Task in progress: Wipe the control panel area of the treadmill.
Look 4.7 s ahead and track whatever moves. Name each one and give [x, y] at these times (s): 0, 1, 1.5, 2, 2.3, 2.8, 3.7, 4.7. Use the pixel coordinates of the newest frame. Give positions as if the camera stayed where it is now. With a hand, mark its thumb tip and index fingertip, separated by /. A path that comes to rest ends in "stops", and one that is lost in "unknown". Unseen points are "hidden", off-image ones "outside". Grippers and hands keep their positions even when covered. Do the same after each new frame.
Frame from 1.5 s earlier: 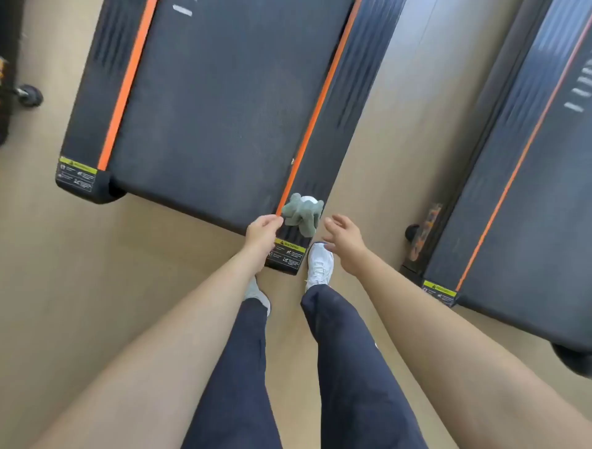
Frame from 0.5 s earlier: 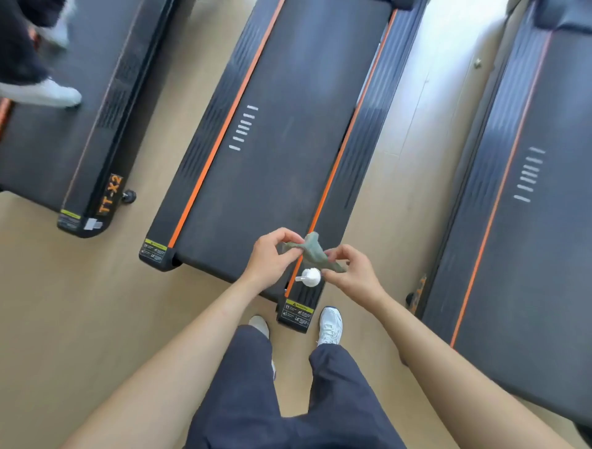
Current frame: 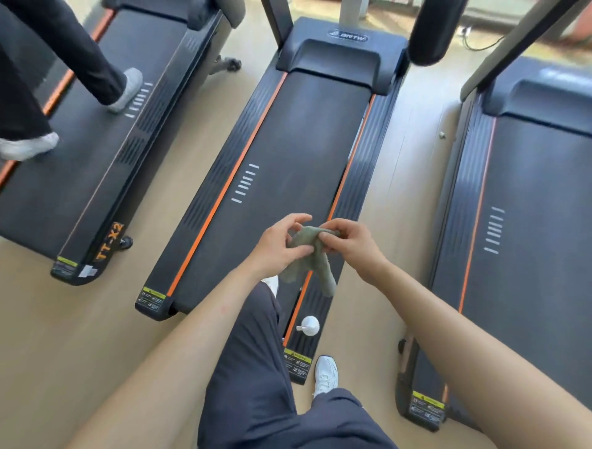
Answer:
green cleaning cloth: [313, 255] outside outside outside outside outside outside outside
left hand: [308, 250]/[311, 224] outside outside outside outside outside outside outside
right hand: [322, 236]/[319, 236] [463, 12]/[466, 7] [442, 10]/outside [427, 4]/outside outside outside outside outside

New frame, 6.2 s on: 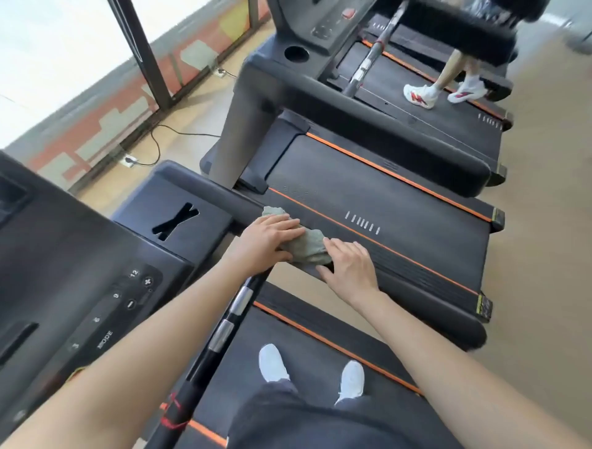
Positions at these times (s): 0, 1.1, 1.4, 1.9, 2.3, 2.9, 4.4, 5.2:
green cleaning cloth: [303, 243] [462, 327] [487, 343] [471, 340] [465, 330] [438, 311] [293, 235] [243, 207]
left hand: [287, 262]/[300, 232] [460, 331]/[462, 315] [481, 344]/[482, 328] [489, 343]/[487, 325] [467, 324]/[461, 311] [432, 300]/[423, 293] [288, 223]/[278, 214] [238, 195]/[244, 193]
right hand: [318, 266]/[327, 239] [477, 354]/[482, 333] [494, 367]/[497, 345] [484, 344]/[481, 326] [479, 328]/[474, 317] [437, 298]/[426, 294] [294, 230]/[289, 220] [248, 213]/[247, 201]

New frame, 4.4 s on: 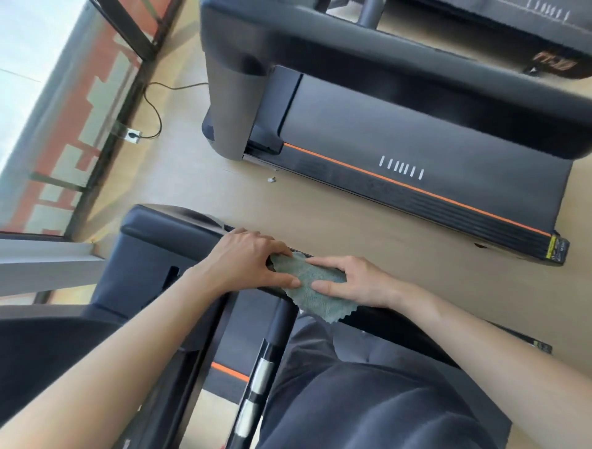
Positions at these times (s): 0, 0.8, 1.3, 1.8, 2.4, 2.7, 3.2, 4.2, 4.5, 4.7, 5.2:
green cleaning cloth: [312, 289] [242, 259] [336, 301] [465, 350] [556, 386] [573, 401] [573, 395] [392, 330] [337, 313] [323, 316] [338, 316]
left hand: [301, 282]/[290, 252] [228, 260]/[242, 230] [327, 312]/[339, 270] [450, 370]/[456, 323] [542, 407]/[560, 368] [562, 409]/[583, 380] [566, 409]/[582, 378] [408, 362]/[375, 335] [374, 340]/[330, 317] [357, 334]/[315, 312] [368, 330]/[326, 312]
right hand: [312, 285]/[305, 260] [249, 269]/[247, 239] [347, 321]/[337, 269] [479, 380]/[479, 332] [549, 408]/[580, 375] [547, 413]/[578, 378] [565, 414]/[578, 381] [439, 362]/[414, 337] [384, 338]/[349, 315] [359, 326]/[314, 310] [368, 332]/[327, 314]

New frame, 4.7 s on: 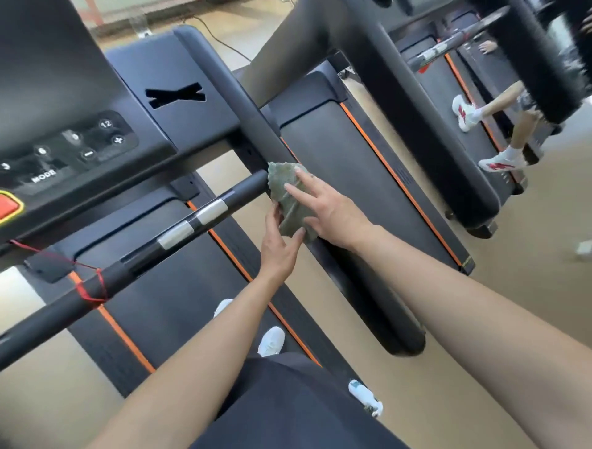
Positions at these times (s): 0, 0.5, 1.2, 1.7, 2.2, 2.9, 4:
green cleaning cloth: [289, 199] [297, 208] [371, 303] [402, 341] [405, 345] [365, 291] [339, 238]
left hand: [303, 230]/[279, 200] [311, 233]/[284, 208] [382, 324]/[353, 296] [418, 370]/[389, 335] [386, 342]/[379, 322] [335, 285]/[341, 285] [327, 237]/[340, 217]
right hand: [311, 219]/[289, 184] [313, 230]/[294, 197] [388, 325]/[376, 294] [421, 360]/[414, 335] [420, 341]/[417, 323] [379, 261]/[374, 252] [342, 252]/[349, 229]

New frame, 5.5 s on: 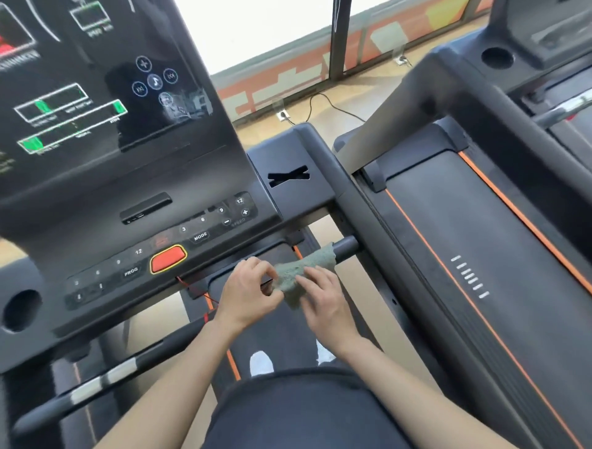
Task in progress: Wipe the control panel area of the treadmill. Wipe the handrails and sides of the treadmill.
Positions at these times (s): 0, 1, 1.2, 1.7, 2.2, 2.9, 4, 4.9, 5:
green cleaning cloth: [300, 271] [312, 267] [288, 281] [233, 312] [246, 307] [326, 263] [327, 263] [341, 257] [342, 254]
left hand: [275, 291]/[275, 283] [308, 273]/[313, 259] [282, 286]/[291, 275] [222, 318]/[228, 298] [240, 304]/[243, 293] [322, 255]/[326, 250] [316, 277]/[329, 266] [285, 288]/[273, 275] [286, 289]/[273, 275]
right hand: [307, 298]/[301, 277] [319, 270]/[328, 269] [299, 281]/[301, 279] [242, 308]/[233, 313] [249, 303]/[247, 304] [341, 262]/[335, 263] [327, 269]/[325, 258] [354, 264]/[353, 269] [353, 257]/[353, 262]

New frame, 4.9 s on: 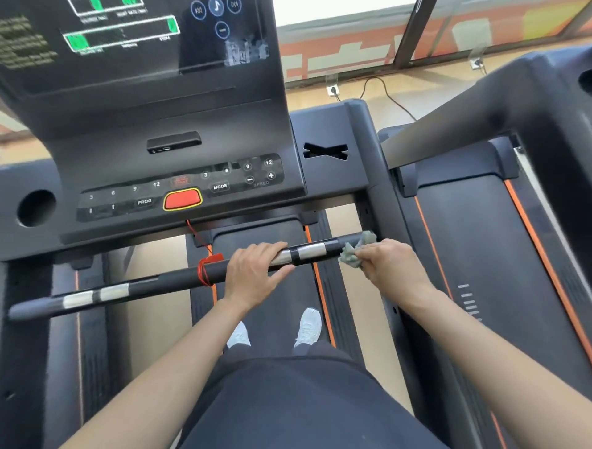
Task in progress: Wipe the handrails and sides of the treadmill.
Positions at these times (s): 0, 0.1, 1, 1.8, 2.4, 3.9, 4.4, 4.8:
green cleaning cloth: [355, 250] [358, 248] [242, 262] [170, 268] [154, 256] [169, 288] [168, 283] [97, 293]
left hand: [289, 264]/[281, 247] [290, 264]/[281, 248] [178, 302]/[172, 273] [132, 323]/[135, 296] [128, 319]/[133, 295] [150, 311]/[154, 316] [166, 291]/[179, 282] [106, 302]/[105, 299]
right hand: [367, 262]/[364, 266] [368, 254]/[367, 259] [248, 276]/[242, 282] [176, 288]/[165, 281] [167, 259]/[157, 256] [176, 279]/[175, 267] [161, 282]/[156, 271] [108, 299]/[95, 288]

